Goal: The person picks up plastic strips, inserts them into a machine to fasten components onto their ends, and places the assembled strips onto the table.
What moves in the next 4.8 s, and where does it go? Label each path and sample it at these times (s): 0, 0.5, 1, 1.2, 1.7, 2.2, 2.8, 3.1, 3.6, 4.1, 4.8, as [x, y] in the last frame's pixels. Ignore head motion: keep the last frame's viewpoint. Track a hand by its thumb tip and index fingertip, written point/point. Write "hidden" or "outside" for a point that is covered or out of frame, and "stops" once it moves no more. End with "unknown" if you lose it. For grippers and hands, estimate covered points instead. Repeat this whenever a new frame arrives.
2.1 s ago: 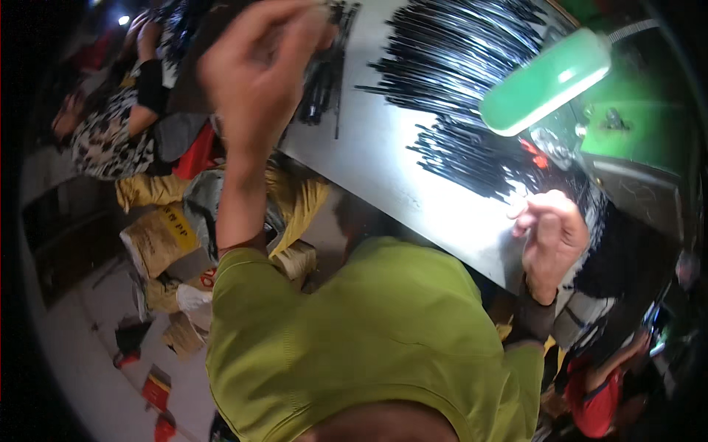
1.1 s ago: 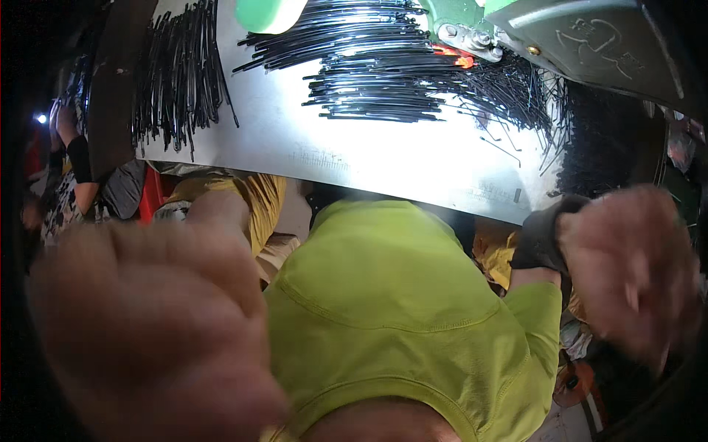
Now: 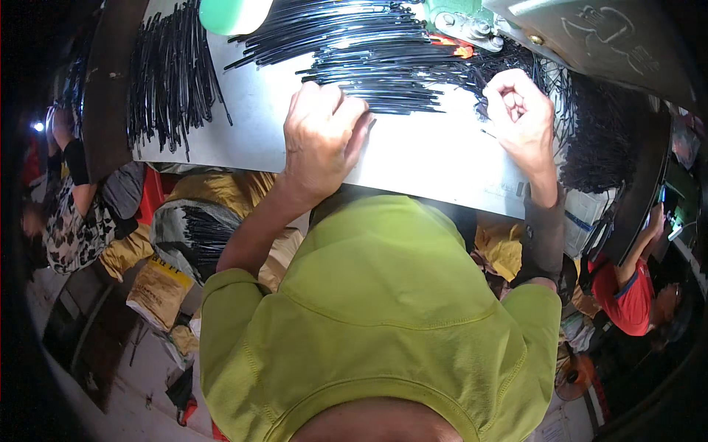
short black strip: hidden hidden [388, 116] [393, 127] [396, 147] [415, 131] [442, 33] [447, 38] [477, 29] [484, 27] [488, 121]
short black strip: hidden hidden hidden hidden [387, 134] [381, 135] [372, 135] stops
small wire link: hidden hidden [465, 123] [465, 120] [472, 115] [486, 111] [458, 47] [461, 48] [484, 39] hidden hidden
left hand: [369, 122]/[363, 114] [366, 128]/[363, 112] [365, 129]/[368, 121] [374, 134]/[378, 124] [381, 158]/[387, 147] [384, 143]/[398, 129] [423, 48]/[444, 21] [424, 56]/[449, 25] [458, 38]/[467, 23] [462, 80]/[483, 41] outside
right hand: [490, 97]/[493, 91] [503, 142]/[497, 130] [473, 136]/[470, 123] [472, 135]/[469, 122] [474, 130]/[474, 121] [480, 122]/[475, 111] [459, 65]/[456, 56] [461, 62]/[459, 52] [489, 52]/[477, 44] [487, 43]/[468, 44] [492, 128]/[499, 115]

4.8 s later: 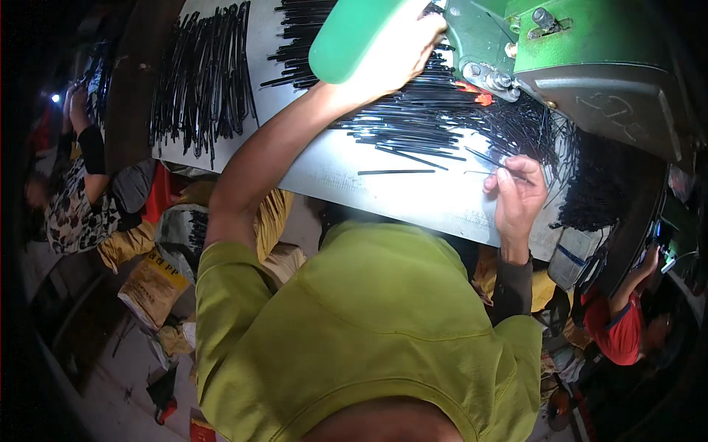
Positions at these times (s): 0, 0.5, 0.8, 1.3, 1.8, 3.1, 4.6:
short black strip: [498, 165] [478, 175] [495, 124] [494, 123] [501, 126] [483, 121] [532, 98]
long black ribbed strip: hidden [458, 24] [474, 73] [475, 72] [489, 77] [458, 99] [480, 63]
left hand: [430, 27]/[435, 8] [434, 25]/[435, 17] [462, 83]/[476, 64] [467, 81]/[475, 66] [470, 90]/[483, 75] [445, 111]/[443, 112] [464, 44]/[475, 52]
right hand: [501, 171]/[509, 159] [480, 176]/[481, 169] [480, 116]/[481, 109] [483, 109]/[482, 100] [487, 112]/[486, 104] [503, 109]/[484, 106] [559, 115]/[541, 98]

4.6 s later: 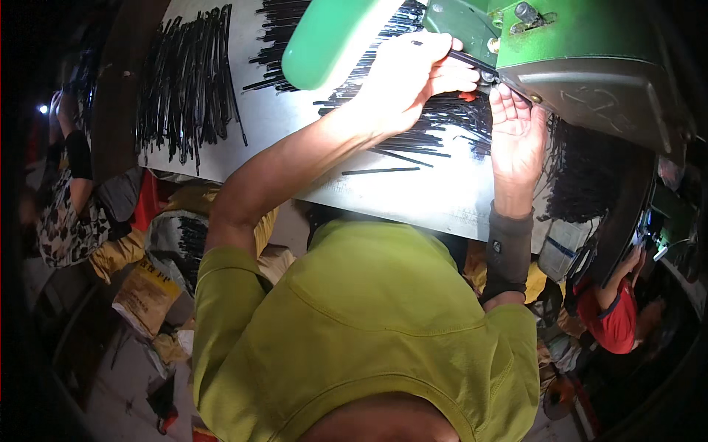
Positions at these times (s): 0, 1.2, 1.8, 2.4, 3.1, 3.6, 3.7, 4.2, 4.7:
long black ribbed strip: [465, 59] [458, 57] [474, 163] [421, 147] [419, 146] [416, 146] [416, 142] [418, 139] [433, 144]
thin black rod: hidden hidden [544, 188] [520, 181] [480, 172] [481, 171] [481, 168] [486, 142] [439, 170]
left hand: [447, 40]/[459, 47] [440, 34]/[449, 40] [469, 112]/[462, 123] [445, 84]/[448, 91] [464, 93]/[465, 78] [471, 96]/[475, 72] [477, 96]/[482, 77] [474, 94]/[474, 71] [482, 97]/[480, 81]
right hand: [545, 108]/[527, 92] [533, 111]/[509, 96] [568, 147]/[571, 142] [471, 114]/[467, 97] [484, 97]/[480, 94] [486, 94]/[482, 90] [489, 94]/[485, 89] [487, 101]/[471, 120] [454, 128]/[435, 149]

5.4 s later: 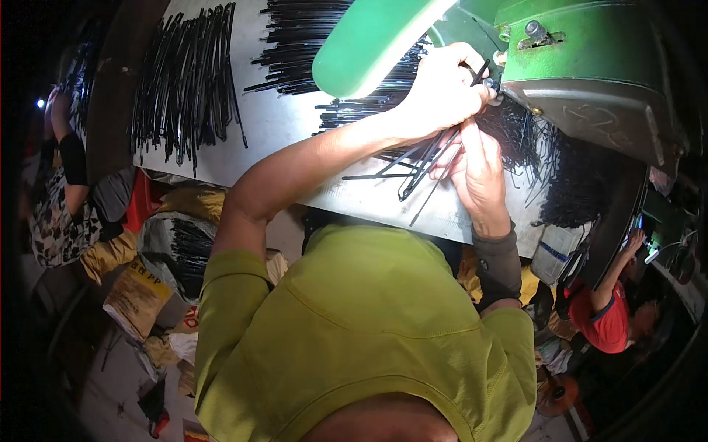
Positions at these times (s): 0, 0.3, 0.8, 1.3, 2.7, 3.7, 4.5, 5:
long black ribbed strip: [440, 141] [438, 140] [206, 79] hidden hidden hidden hidden hidden
short black strip: [379, 177] [379, 177] [379, 177] [384, 176] [458, 88] [487, 88] [480, 149] [464, 190]
left hand: [488, 94]/[482, 80] [491, 94]/[483, 86] [269, 32]/[266, 9] [378, 181]/[383, 177] [440, 101]/[467, 86] [458, 113]/[477, 87] [376, 36]/[388, 23] [393, 44]/[403, 21]
right hand: [470, 123]/[448, 141] [462, 133]/[439, 150] [482, 158]/[480, 148] [490, 147]/[491, 139] [467, 124]/[466, 113] [489, 110]/[480, 104] [475, 151]/[473, 141] [470, 193]/[471, 183]

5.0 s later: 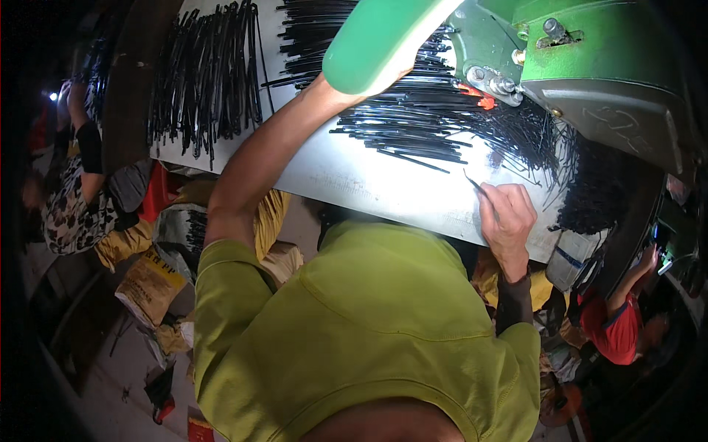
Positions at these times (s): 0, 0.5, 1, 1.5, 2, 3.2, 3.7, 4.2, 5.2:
short black strip: [482, 191] [489, 134] [496, 121] [502, 129] stops
long black ribbed strip: hidden [459, 52] [476, 75] [501, 86] [504, 87] [494, 87] [497, 91] stops
left hand: [413, 41]/[422, 19] [452, 75]/[476, 63] [469, 85]/[479, 69] [483, 95]/[499, 84] [490, 99]/[501, 88] [485, 95]/[491, 81] [487, 96]/[497, 85] [489, 95]/[498, 84] [483, 100]/[500, 77]
right hand: [488, 194]/[490, 185] [480, 131]/[483, 124] [486, 115]/[486, 103] [499, 118]/[499, 112] stops

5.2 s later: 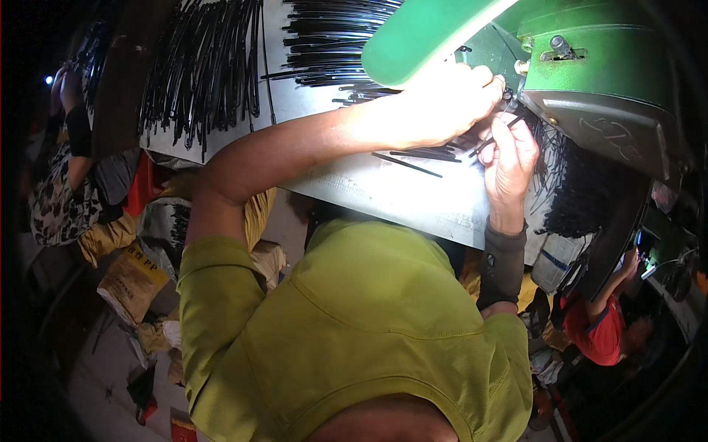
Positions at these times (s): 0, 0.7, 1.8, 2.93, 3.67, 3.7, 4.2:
short black strip: [498, 134] [485, 126] [526, 112] stops
long black ribbed strip: [498, 97] [462, 109] [486, 73] [488, 76] stops
left hand: [480, 105]/[498, 84] [446, 121]/[444, 128] [468, 59]/[478, 72] [479, 67]/[485, 80] [480, 67]/[487, 73] [481, 66]/[487, 71] [485, 64]/[491, 68]
right hand: [498, 121]/[493, 119] [501, 120]/[482, 113] [550, 132]/[536, 111] stops

